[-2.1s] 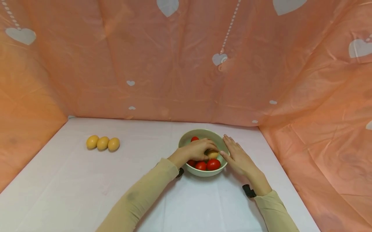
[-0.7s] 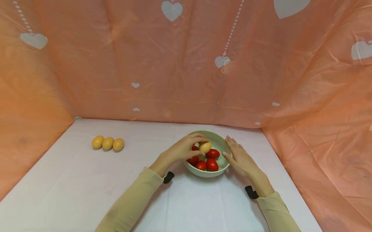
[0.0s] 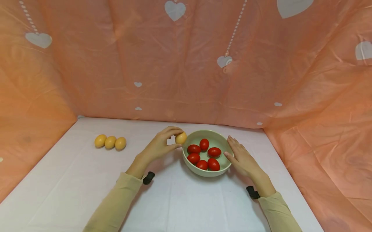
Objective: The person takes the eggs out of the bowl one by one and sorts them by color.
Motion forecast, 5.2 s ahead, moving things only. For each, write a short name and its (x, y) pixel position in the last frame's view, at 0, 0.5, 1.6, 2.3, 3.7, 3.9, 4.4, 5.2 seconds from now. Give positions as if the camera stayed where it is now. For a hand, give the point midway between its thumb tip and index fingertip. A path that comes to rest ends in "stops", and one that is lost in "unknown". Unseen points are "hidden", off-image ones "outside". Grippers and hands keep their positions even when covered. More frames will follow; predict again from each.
yellow egg: (181, 138) (159, 137) (134, 142) stops
left hand: (180, 140) (159, 138) (133, 142) (131, 143) (158, 135) (167, 135) (191, 138) (206, 147)

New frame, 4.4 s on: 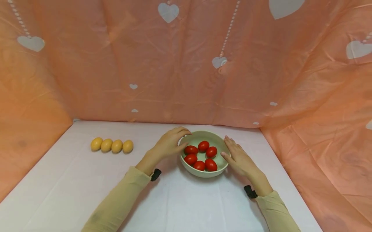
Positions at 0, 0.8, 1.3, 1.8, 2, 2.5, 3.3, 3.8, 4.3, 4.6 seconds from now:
red egg: (203, 146) (205, 146) (204, 148) (203, 149) (203, 149) (203, 145) (201, 136) (188, 136) (170, 139) (158, 142)
left hand: (187, 139) (203, 148) (202, 149) (202, 150) (202, 151) (203, 147) (199, 138) (186, 138) (168, 140) (156, 144)

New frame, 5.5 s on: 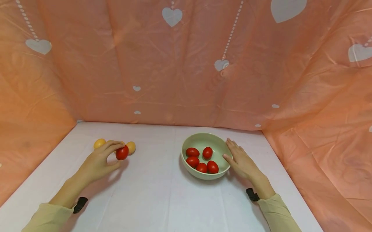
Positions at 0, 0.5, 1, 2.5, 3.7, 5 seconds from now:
red egg: (122, 152) (102, 160) (85, 168) (83, 170) stops
left hand: (120, 155) (101, 162) (84, 169) (84, 169) (145, 155) (203, 150)

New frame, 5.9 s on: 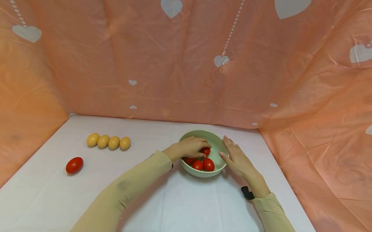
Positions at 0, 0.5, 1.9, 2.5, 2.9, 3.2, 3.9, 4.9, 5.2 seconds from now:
red egg: (205, 151) (205, 152) (190, 143) (169, 142) (152, 149) (137, 153) (110, 159) (92, 167) (90, 168)
left hand: (206, 153) (206, 153) (189, 145) (168, 143) (151, 151) (136, 155) (109, 161) (92, 169) (91, 170)

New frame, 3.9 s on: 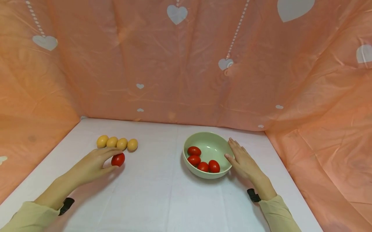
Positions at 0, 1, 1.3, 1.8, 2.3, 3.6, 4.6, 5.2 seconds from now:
red egg: (118, 159) (102, 167) stops
left hand: (117, 161) (101, 169) (100, 170) (98, 170) (98, 169) (147, 148) (195, 148) (211, 162)

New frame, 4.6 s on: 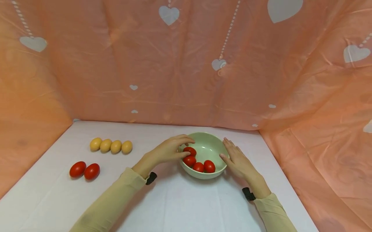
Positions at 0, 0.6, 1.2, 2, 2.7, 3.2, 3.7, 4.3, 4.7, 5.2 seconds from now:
red egg: (209, 166) (209, 166) (212, 164) (210, 164) (208, 159) (209, 153) (201, 148) (183, 146) (169, 148) (148, 153)
left hand: (190, 149) (206, 162) (211, 163) (210, 165) (209, 161) (209, 155) (200, 149) (182, 147) (168, 149) (147, 155)

